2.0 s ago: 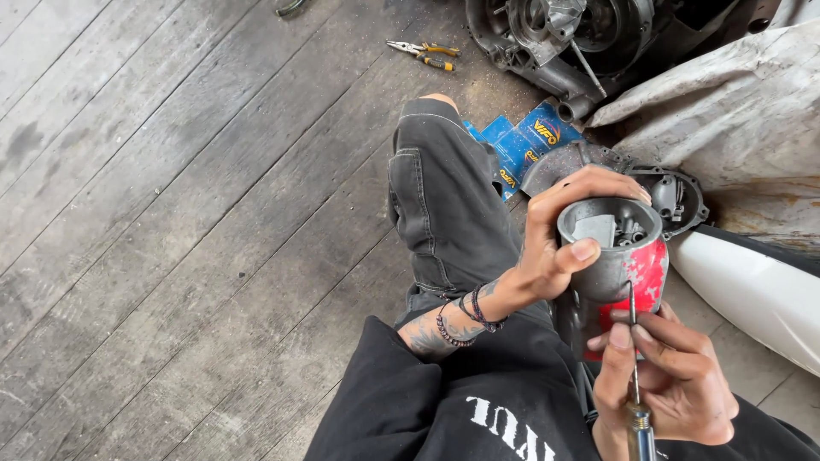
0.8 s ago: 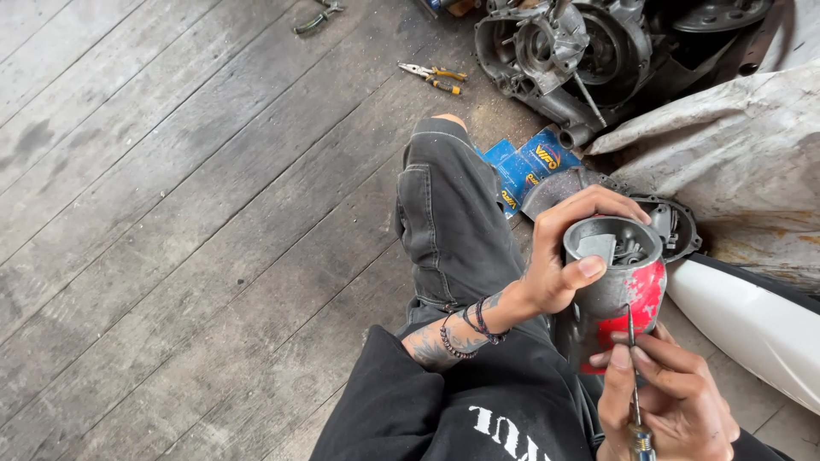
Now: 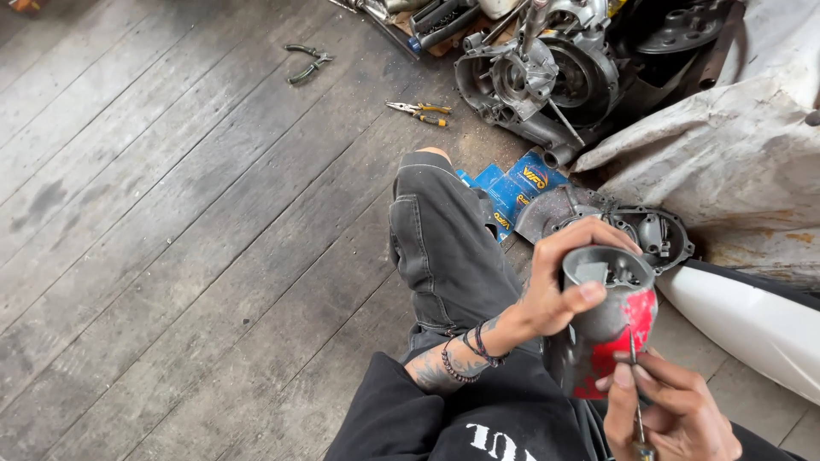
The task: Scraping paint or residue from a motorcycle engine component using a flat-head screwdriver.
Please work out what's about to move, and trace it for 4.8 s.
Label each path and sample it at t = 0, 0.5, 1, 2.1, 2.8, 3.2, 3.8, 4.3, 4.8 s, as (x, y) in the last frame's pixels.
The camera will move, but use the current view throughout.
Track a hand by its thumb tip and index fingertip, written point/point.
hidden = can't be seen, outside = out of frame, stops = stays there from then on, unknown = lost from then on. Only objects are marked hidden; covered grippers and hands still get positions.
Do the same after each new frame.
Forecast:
gray metal engine component with chipped red paint: (605, 320) (598, 299) (600, 296) (613, 294) (743, 356) (740, 354) (725, 346) (728, 342) (715, 335)
flat-head screwdriver with amber and blue handle: (641, 435) (624, 431) (626, 421) (620, 416) outside outside outside outside outside
left hand: (603, 283)/(630, 260) (568, 264)/(609, 243) (566, 262)/(610, 243) (594, 250)/(626, 250) (681, 338)/(740, 308) (688, 339)/(738, 309) (679, 332)/(728, 303) (687, 330)/(728, 303) (669, 324)/(717, 296)
right hand: (627, 359)/(635, 385) (594, 354)/(614, 380) (598, 347)/(614, 369) (600, 350)/(611, 369) (742, 456)/outside (745, 448)/outside (737, 433)/outside (724, 426)/outside (708, 417)/(714, 449)

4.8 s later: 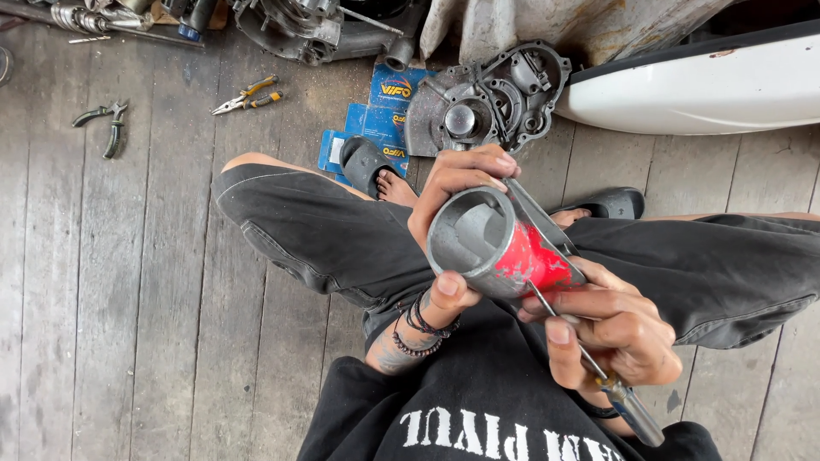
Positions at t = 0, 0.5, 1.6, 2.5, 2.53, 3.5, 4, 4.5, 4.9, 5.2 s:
flat-head screwdriver with amber and blue handle: (602, 375) (569, 369) (588, 361) (590, 354) (590, 354) (611, 360) (607, 363) (600, 353) (597, 355) (613, 376)
left hand: (444, 280)/(499, 194) (441, 269)/(494, 191) (446, 267)/(496, 192) (450, 262)/(497, 189) (449, 262)/(497, 189) (457, 267)/(499, 188) (456, 270)/(499, 191) (452, 264)/(493, 191) (445, 262)/(491, 191) (449, 275)/(499, 190)
right hand: (557, 320)/(582, 341) (533, 318)/(556, 339) (538, 305)/(564, 329) (546, 301)/(569, 323) (545, 300)/(568, 323) (569, 307)/(574, 309) (565, 309)/(589, 337) (559, 301)/(585, 331) (554, 305)/(585, 332) (562, 325)/(598, 352)

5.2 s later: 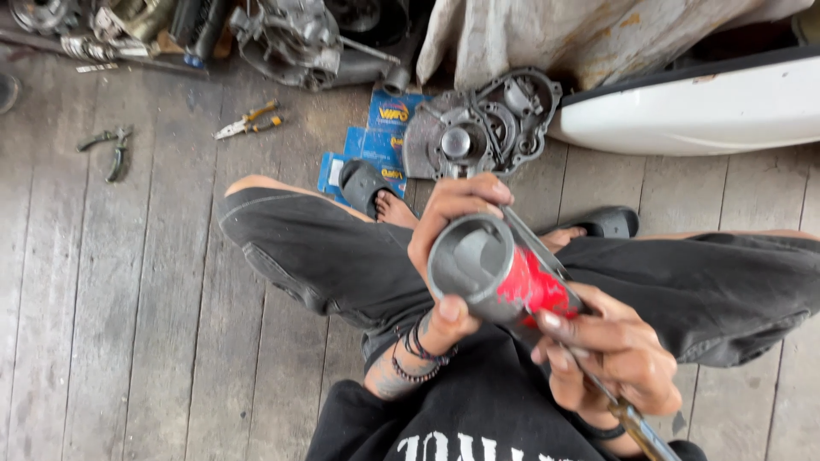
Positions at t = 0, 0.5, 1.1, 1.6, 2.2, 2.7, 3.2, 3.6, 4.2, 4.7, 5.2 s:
gray metal engine component with chipped red paint: (502, 274) (537, 231) outside outside outside outside outside outside (602, 10) (635, 18) (608, 28)
flat-head screwdriver with amber and blue handle: (612, 401) (707, 339) outside outside (678, 28) outside (795, 194) (707, 37) (676, 54) (718, 61) (688, 67)
left hand: (450, 305)/(496, 220) (470, 190)/(522, 142) outside outside outside outside outside outside outside (361, 138)/(358, 142) outside
right hand: (561, 350)/(597, 377) (656, 267)/(669, 306) (633, 9)/(642, 33) outside (638, 11)/(613, 1) outside outside/(810, 165) (669, 3)/(630, 53) (651, 6)/(651, 68) (699, 5)/(695, 69) (672, 12)/(651, 77)

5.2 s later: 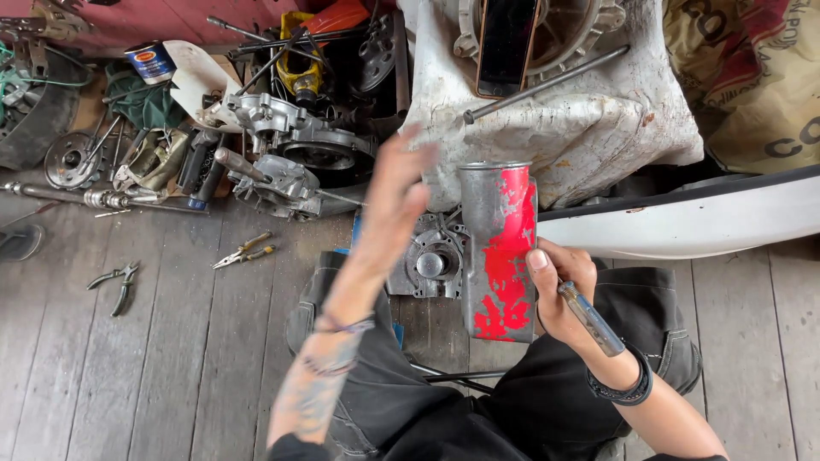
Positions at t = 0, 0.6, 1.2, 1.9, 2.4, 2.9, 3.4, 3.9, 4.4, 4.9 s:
gray metal engine component with chipped red paint: (498, 252) (444, 224) (392, 223) (397, 202) (399, 201) (419, 214) (427, 224) stops
flat-head screwdriver with amber and blue handle: (564, 287) (555, 235) (462, 285) (473, 292) (472, 288) (468, 266) (482, 274) stops
left hand: (424, 187)/(436, 142) (400, 164)/(455, 159) (365, 196)/(393, 177) (369, 192)/(399, 159) (371, 190)/(400, 158) (390, 185)/(411, 174) (398, 188)/(422, 174) (395, 188)/(420, 172) stops
right hand: (541, 248)/(540, 287) (533, 202)/(507, 198) (414, 265)/(427, 260) (446, 255)/(466, 262) (441, 253)/(458, 268) (432, 227)/(467, 258) (441, 227)/(469, 254) (438, 228)/(468, 254) (446, 230)/(477, 258) (440, 237)/(471, 261)

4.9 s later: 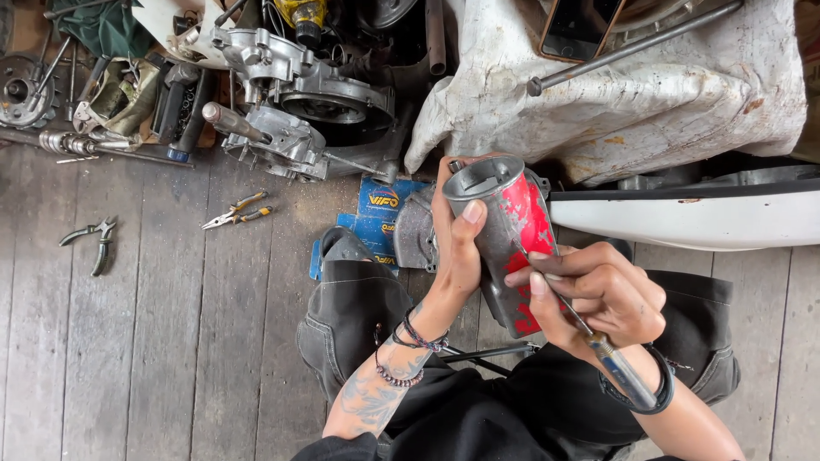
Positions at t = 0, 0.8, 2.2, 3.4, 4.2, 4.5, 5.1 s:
flat-head screwdriver with amber and blue handle: (591, 334) (591, 341) (596, 325) (599, 307) (601, 317) (603, 309) (599, 320)
left hand: (479, 204)/(489, 173) (480, 205)/(491, 157) (474, 219)/(495, 170) (489, 201)/(510, 162) (493, 206)/(511, 167) (494, 214)/(515, 173) (490, 205)/(512, 168)
right hand: (532, 273)/(574, 310) (528, 279)/(545, 295) (537, 255)/(573, 298) (545, 239)/(560, 264) stops

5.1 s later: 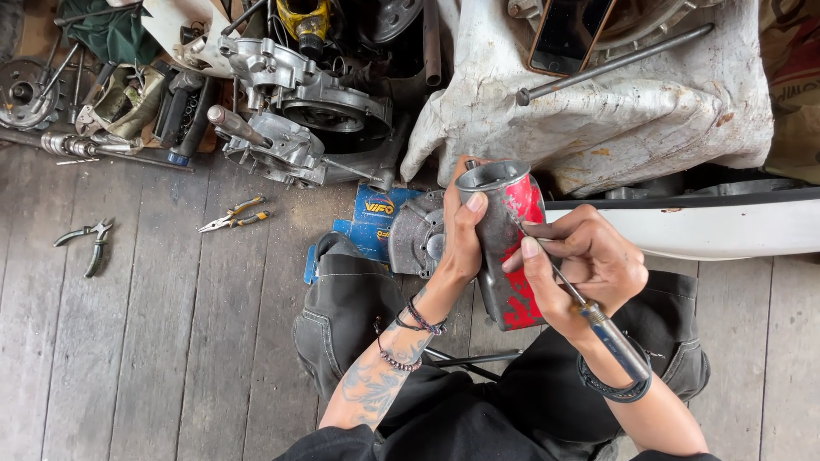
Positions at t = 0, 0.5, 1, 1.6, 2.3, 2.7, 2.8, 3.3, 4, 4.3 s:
flat-head screwdriver with amber and blue handle: (583, 303) (590, 302) (586, 308) (597, 295) (591, 294) (594, 305) (594, 309) (585, 301) stops
left hand: (483, 198)/(504, 167) (490, 201)/(507, 168) (491, 202)/(507, 168) (493, 202)/(504, 167) (495, 204)/(505, 164) (493, 204)/(510, 153) (493, 204)/(510, 151) (484, 200)/(502, 163) (487, 202)/(502, 168) (487, 201)/(505, 169)
right hand: (531, 234)/(547, 257) (536, 235)/(551, 257) (537, 237)/(551, 262) (542, 234)/(555, 256) (536, 230)/(550, 253) (536, 241)/(553, 256) (534, 239)/(551, 255) (538, 238)/(571, 276) stops

